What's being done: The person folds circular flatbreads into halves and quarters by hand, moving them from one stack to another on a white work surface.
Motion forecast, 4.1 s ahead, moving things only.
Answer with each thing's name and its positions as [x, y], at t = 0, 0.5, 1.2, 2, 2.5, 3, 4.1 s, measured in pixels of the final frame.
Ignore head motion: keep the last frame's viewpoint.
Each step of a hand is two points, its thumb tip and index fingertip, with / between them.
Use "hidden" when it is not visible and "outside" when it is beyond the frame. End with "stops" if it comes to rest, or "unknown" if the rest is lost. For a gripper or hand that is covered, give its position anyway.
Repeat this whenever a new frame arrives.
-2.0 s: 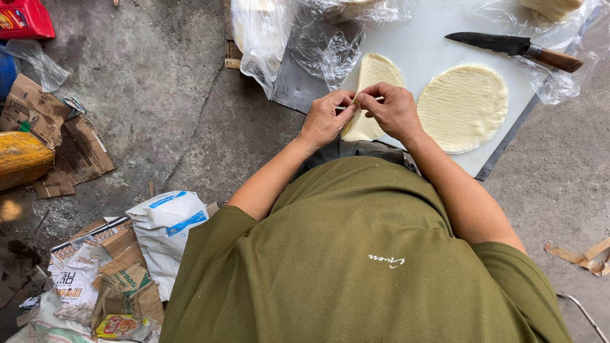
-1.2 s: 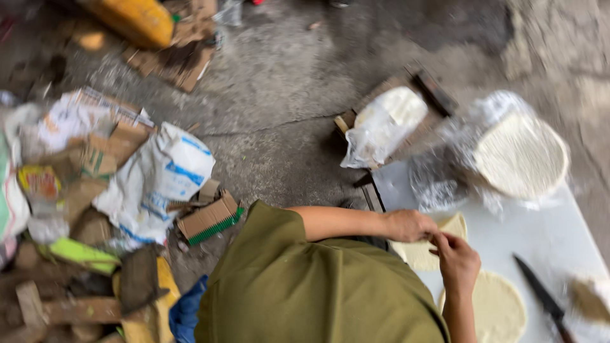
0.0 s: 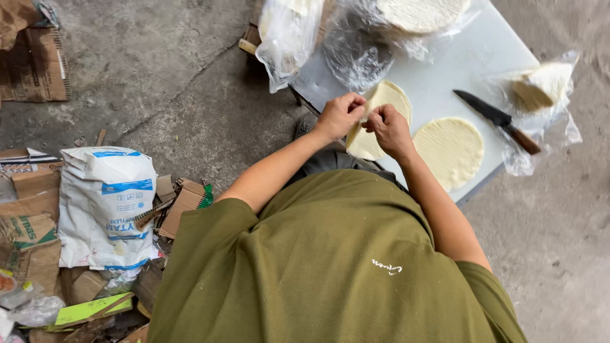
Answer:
thin stack of round flatbreads: [377, 120] [390, 122] [388, 119] [396, 112] [387, 116] [380, 121] [369, 138]
thin round pale flatbread: hidden hidden hidden [414, 110] [419, 119] [424, 129] [449, 192]
left hand: [363, 107]/[364, 103] [375, 111]/[373, 108] [377, 114]/[367, 98] [389, 113]/[386, 113] [380, 99]/[384, 103] [355, 99]/[356, 101] [396, 164]/[409, 116]
right hand: [371, 112]/[372, 117] [383, 115]/[387, 122] [373, 115]/[375, 119] [400, 103]/[400, 107] [421, 113]/[416, 118] [441, 129]/[435, 133] [453, 178]/[450, 169]

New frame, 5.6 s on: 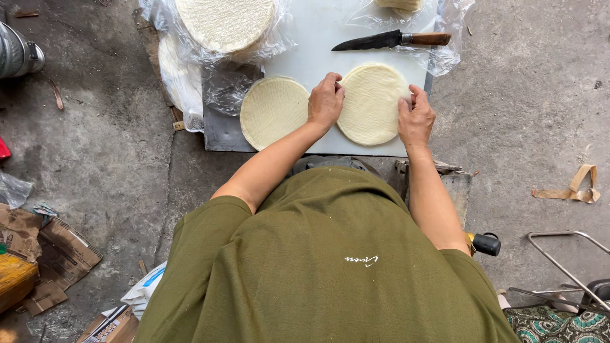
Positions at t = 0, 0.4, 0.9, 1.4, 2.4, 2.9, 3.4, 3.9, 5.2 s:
thin stack of round flatbreads: [276, 112] [276, 112] [276, 112] [276, 112] [290, 101] [288, 99] [289, 100] [290, 98] [294, 100]
thin round pale flatbread: [374, 104] [371, 107] [388, 103] stops
left hand: [342, 88]/[339, 80] [340, 93]/[337, 86] [319, 121]/[315, 111] [297, 120]/[272, 100] [292, 110]/[291, 103] [299, 118]/[293, 99] [298, 116]/[298, 103] [299, 116]/[297, 105] [298, 116]/[293, 119]
right hand: [402, 101]/[411, 87] [400, 103]/[411, 92] [391, 116]/[408, 96] [373, 103]/[383, 72] [298, 116]/[297, 110] [299, 122]/[292, 107] [298, 114]/[297, 107] [299, 112]/[304, 111] [302, 110]/[304, 106]

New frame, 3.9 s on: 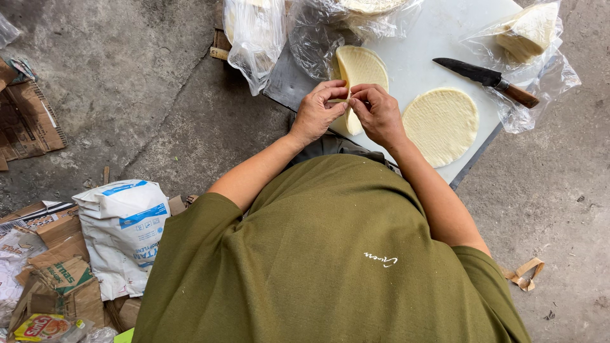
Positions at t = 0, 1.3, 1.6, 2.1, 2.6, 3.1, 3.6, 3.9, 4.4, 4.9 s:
thin stack of round flatbreads: [358, 84] [357, 86] [358, 89] [356, 89] [353, 87] [349, 93] [351, 95] [352, 102] [356, 102] [357, 106]
left hand: [347, 104]/[348, 91] [342, 102]/[335, 102] [345, 102]/[339, 95] [346, 105]/[342, 94] [347, 106]/[344, 94] [344, 104]/[342, 97] [341, 96]/[340, 89] [345, 100]/[346, 85] [349, 103]/[353, 86] [354, 100]/[356, 90]
right hand: [351, 100]/[355, 101] [352, 99]/[357, 96] [356, 105]/[345, 94] [347, 99]/[348, 83] [352, 91]/[358, 89] [355, 90]/[358, 92] [343, 98]/[352, 85] [356, 88]/[361, 86] [372, 83]/[368, 86] [359, 97]/[362, 90]

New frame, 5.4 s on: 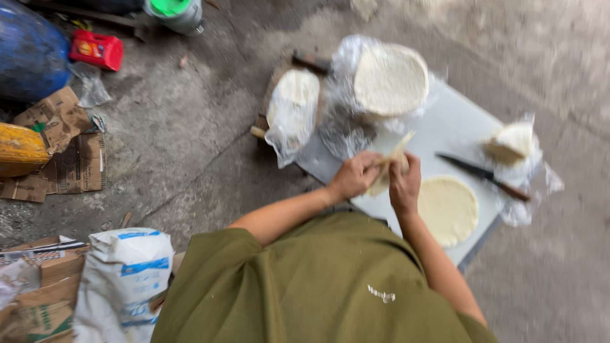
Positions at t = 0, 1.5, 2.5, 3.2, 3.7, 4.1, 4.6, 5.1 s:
thin stack of round flatbreads: [386, 167] [368, 176] [362, 174] stops
thin round pale flatbread: [397, 160] [423, 198] [448, 197] [432, 212] [432, 212] [435, 212] [437, 212] [442, 210]
left hand: [379, 168]/[383, 160] [350, 159]/[343, 158] [347, 159]/[343, 147] [349, 157]/[343, 145] [348, 156]/[344, 147] [343, 153]/[342, 151] [343, 153]/[342, 150] [386, 170]/[388, 166]
right hand: [394, 159]/[399, 154] [453, 198]/[449, 202] [482, 199]/[476, 197] [439, 230]/[472, 229] [436, 240]/[459, 234] [439, 240]/[454, 234] [447, 239]/[458, 234] [447, 226]/[462, 216]

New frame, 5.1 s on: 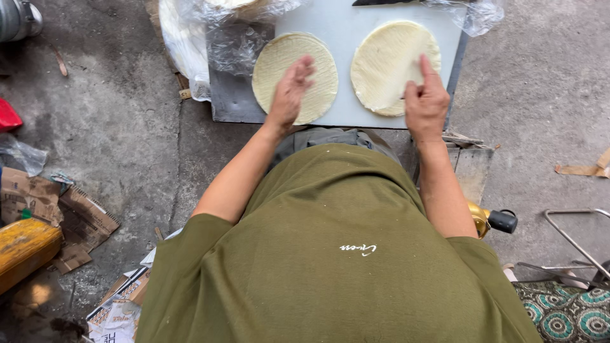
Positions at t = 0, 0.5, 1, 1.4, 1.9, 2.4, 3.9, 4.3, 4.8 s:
thin stack of round flatbreads: [295, 79] [295, 79] [295, 79] [295, 79] [295, 79] [293, 84] [307, 80] [271, 55] [278, 51]
thin round pale flatbread: [395, 69] [312, 83] [328, 77] [399, 66] [399, 66] [407, 55] stops
left hand: [301, 71]/[309, 58] [292, 68]/[321, 58] [311, 51]/[347, 55] [364, 73]/[355, 48] [358, 71]/[357, 53] [272, 97]/[247, 75] [317, 97]/[306, 59] [276, 75]/[277, 43] [263, 55]/[274, 34]
right hand: [412, 81]/[424, 56] [359, 97]/[360, 86] [363, 102]/[351, 82] [416, 83]/[411, 83] [419, 80]/[414, 88] [412, 96]/[442, 72] [312, 77]/[308, 64] [286, 64]/[281, 60] [291, 68]/[292, 37]

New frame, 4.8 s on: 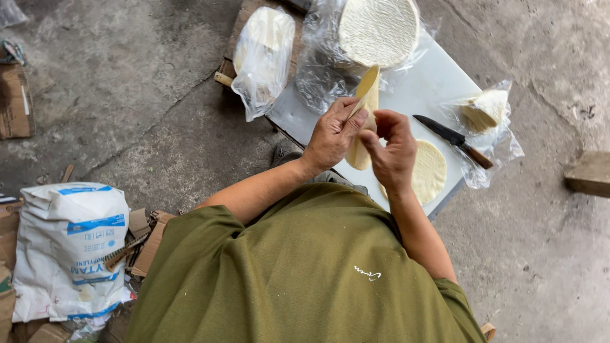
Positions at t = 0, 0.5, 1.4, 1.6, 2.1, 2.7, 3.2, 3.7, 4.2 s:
thin stack of round flatbreads: [363, 116] [366, 119] [366, 132] [367, 139] [369, 141] [379, 128] [374, 146] [351, 141] [334, 135]
thin round pale flatbread: hidden [380, 132] [383, 138] [388, 140] [389, 142] [413, 132] [410, 166] [396, 180] [418, 220]
left hand: [362, 112]/[370, 107] [370, 120]/[374, 114] [382, 111]/[379, 127] [382, 123]/[386, 115] [380, 125]/[391, 114] [376, 123]/[386, 121] [382, 130]/[384, 133] [344, 117]/[347, 119] [329, 113]/[325, 116]
right hand: [368, 131]/[377, 117] [390, 126]/[389, 124] [383, 136]/[387, 139] [395, 136]/[401, 127] [405, 133]/[404, 133] [421, 140]/[413, 135] [430, 152]/[417, 157] [434, 187]/[427, 183] [452, 227]/[445, 223]

